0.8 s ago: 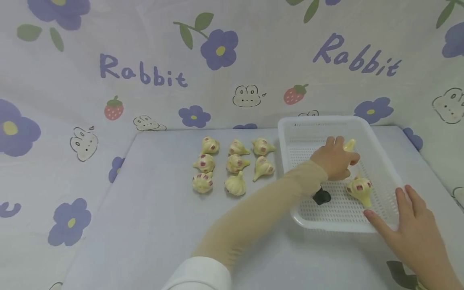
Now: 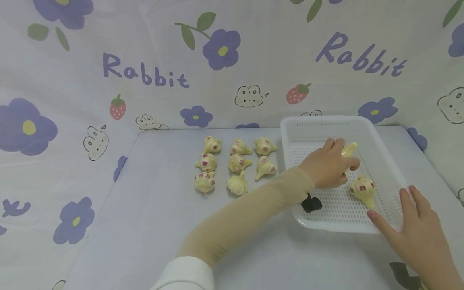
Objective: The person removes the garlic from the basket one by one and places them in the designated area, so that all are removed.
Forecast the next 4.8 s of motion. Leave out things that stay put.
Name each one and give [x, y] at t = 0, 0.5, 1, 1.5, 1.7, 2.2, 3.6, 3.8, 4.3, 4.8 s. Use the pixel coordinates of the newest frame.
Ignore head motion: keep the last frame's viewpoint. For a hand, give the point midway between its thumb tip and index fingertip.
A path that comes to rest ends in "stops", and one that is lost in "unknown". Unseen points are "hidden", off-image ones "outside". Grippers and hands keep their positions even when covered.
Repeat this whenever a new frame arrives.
pale garlic bulb: [342, 158] [329, 161] [315, 162] [295, 166] [285, 168] [269, 171] [268, 182] stops
left hand: [341, 169] [330, 171] [320, 173] [300, 175] [293, 176] [281, 176] [277, 184] [277, 184] [278, 181] [277, 177]

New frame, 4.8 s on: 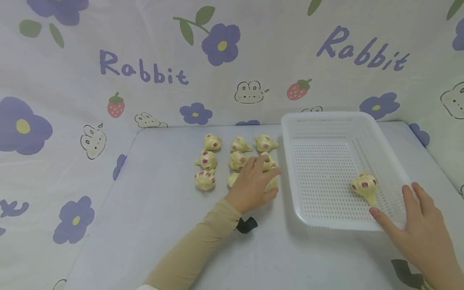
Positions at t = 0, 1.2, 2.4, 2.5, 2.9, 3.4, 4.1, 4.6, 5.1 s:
left hand: [278, 175] [331, 169] [374, 172] [375, 172] [379, 171] [374, 175] [371, 186] [362, 192] [356, 191]

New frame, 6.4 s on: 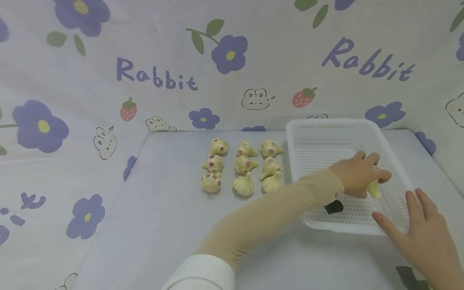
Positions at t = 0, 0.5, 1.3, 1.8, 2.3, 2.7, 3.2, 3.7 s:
purple-spotted garlic bulb: [369, 182] [366, 183] [330, 179] [304, 183] [260, 186] [232, 186] [211, 190] [213, 201]
left hand: [365, 186] [359, 185] [326, 181] [303, 184] [263, 186] [239, 186] [221, 192] [223, 199]

